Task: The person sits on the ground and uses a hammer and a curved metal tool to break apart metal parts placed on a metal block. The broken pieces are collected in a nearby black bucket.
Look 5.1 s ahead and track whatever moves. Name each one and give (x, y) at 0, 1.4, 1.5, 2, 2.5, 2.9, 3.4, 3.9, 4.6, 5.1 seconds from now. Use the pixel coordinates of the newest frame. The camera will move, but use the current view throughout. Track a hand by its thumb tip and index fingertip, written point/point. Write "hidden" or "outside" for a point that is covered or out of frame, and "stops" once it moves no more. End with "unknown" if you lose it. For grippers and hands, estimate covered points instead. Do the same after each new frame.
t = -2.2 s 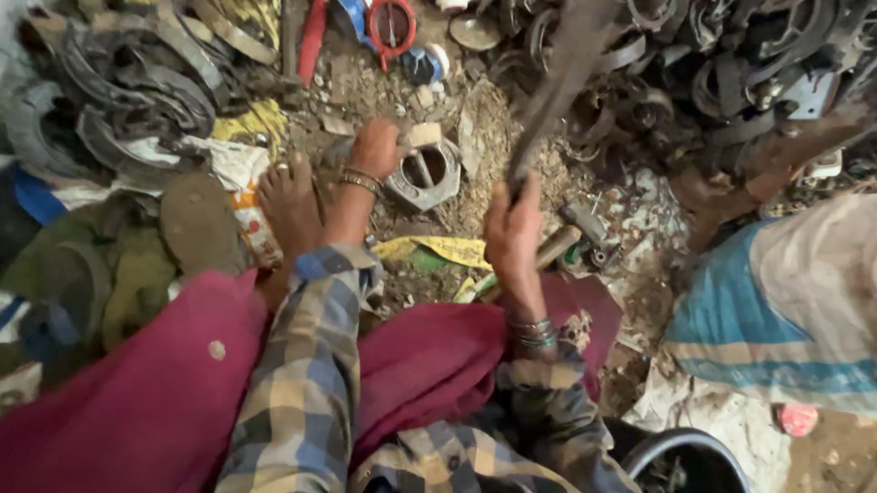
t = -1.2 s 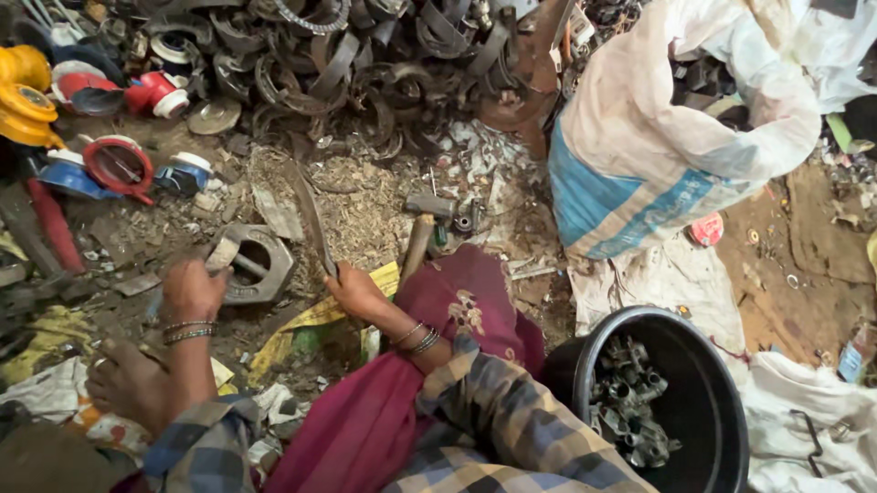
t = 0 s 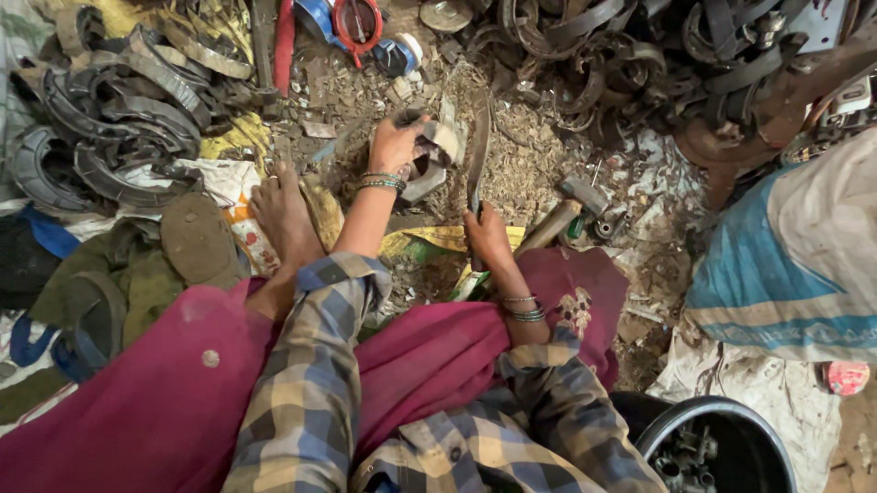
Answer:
long curved metal blade: (478, 162) (488, 141) (558, 105) (508, 130) (464, 152) (591, 133) (700, 151) (661, 127) (706, 161) (604, 109)
left hand: (426, 123)/(426, 119) (434, 142)/(428, 139) (434, 142)/(428, 143) (430, 138)/(426, 139) (427, 146)/(419, 142) (428, 143)/(426, 146) (423, 138)/(420, 142) (428, 144)/(418, 146) (416, 140)/(415, 143) (410, 137)/(404, 149)
right hand: (466, 212)/(471, 213) (470, 223)/(490, 199) (497, 215)/(522, 195) (485, 220)/(501, 203) (461, 219)/(475, 198) (496, 195)/(521, 184) (517, 187)/(531, 179) (522, 196)/(533, 198) (520, 184)/(528, 182) (522, 195)/(543, 183)

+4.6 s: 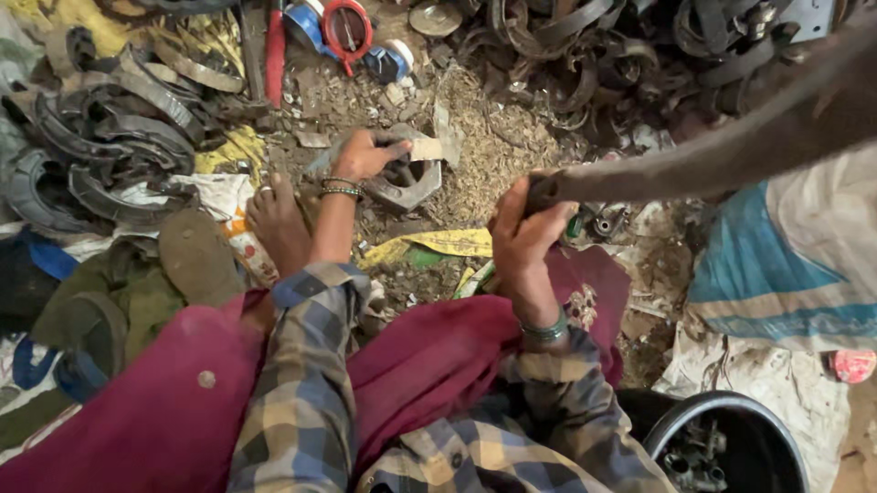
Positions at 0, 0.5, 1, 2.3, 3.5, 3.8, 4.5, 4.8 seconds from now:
long curved metal blade: (699, 157) (593, 108) (453, 145) (447, 141) (478, 140) (506, 164) (473, 155) (456, 157)
curved brake shoe with tan lining: (411, 142) (407, 142) (400, 140) (413, 172) (416, 163) (414, 178) (409, 190) (410, 187)
left hand: (407, 145)/(406, 148) (401, 143)/(395, 154) (399, 143)/(392, 146) (387, 174)/(384, 169) (408, 188)/(398, 165) (408, 195)/(415, 170) (398, 195)/(391, 183) (396, 209)/(388, 179)
right hand: (512, 187)/(520, 184) (515, 198)/(536, 185) (457, 226)/(468, 217) (458, 229)/(466, 221) (465, 218)/(481, 214) (472, 222)/(483, 221) (462, 226)/(475, 221) (459, 229)/(473, 221)

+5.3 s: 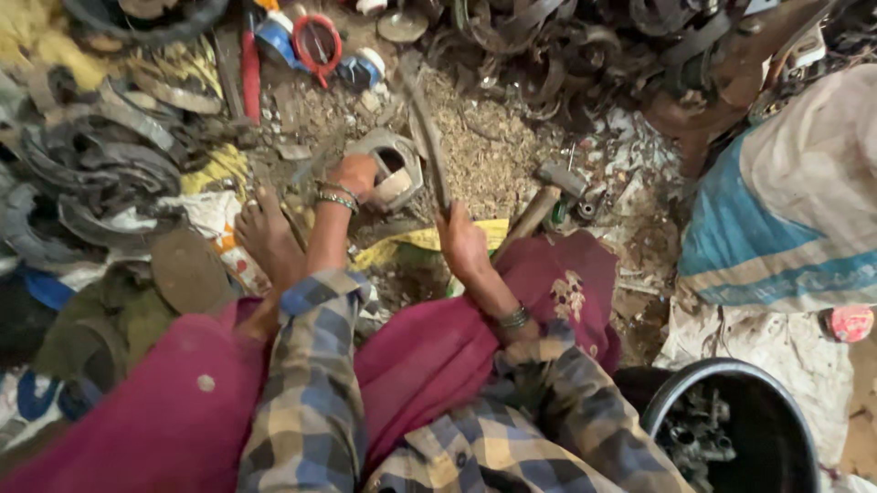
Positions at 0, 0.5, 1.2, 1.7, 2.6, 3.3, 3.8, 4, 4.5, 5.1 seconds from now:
long curved metal blade: (432, 144) (412, 153) (443, 137) (441, 138) (451, 130) (442, 128) (414, 152) (412, 150) (452, 119) (413, 154)
curved brake shoe with tan lining: (388, 185) (381, 175) (383, 111) (374, 115) (390, 164) stops
left hand: (370, 185)/(364, 177) (378, 200)/(361, 177) (394, 121)/(388, 98) (377, 116)/(362, 98) (387, 174)/(378, 162) (401, 162)/(382, 161) (400, 163)/(386, 157) (396, 182)/(381, 164) (396, 180)/(381, 164) (382, 159)/(380, 160)

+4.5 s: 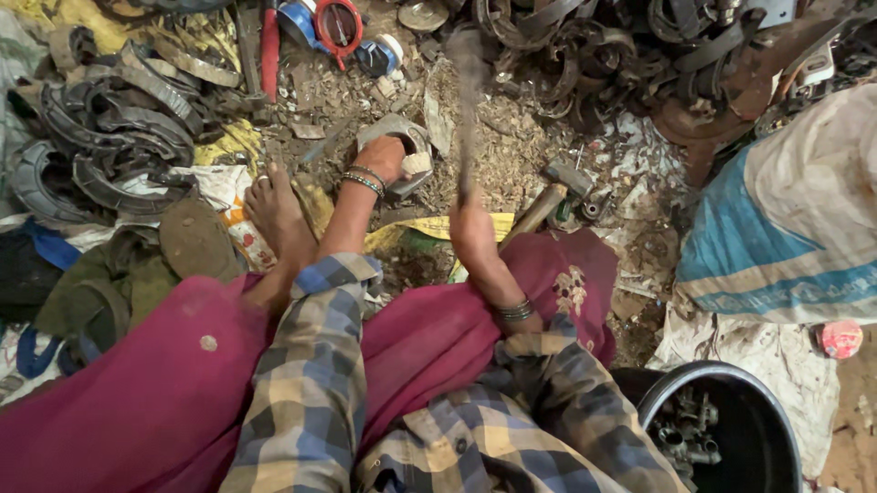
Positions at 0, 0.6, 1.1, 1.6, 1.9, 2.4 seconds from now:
long curved metal blade: (467, 123) (425, 154) (435, 159) (437, 154) (444, 140) (418, 150)
left hand: (406, 179)/(392, 162) (394, 157)/(392, 157) (398, 178)/(391, 166) (395, 172)/(390, 161) (397, 156)/(396, 156) (392, 160)/(388, 161)
right hand: (457, 205)/(468, 196) (443, 221)/(452, 211) (446, 218)/(454, 209) (446, 221)/(454, 209) (454, 207)/(463, 206) (446, 213)/(448, 206)

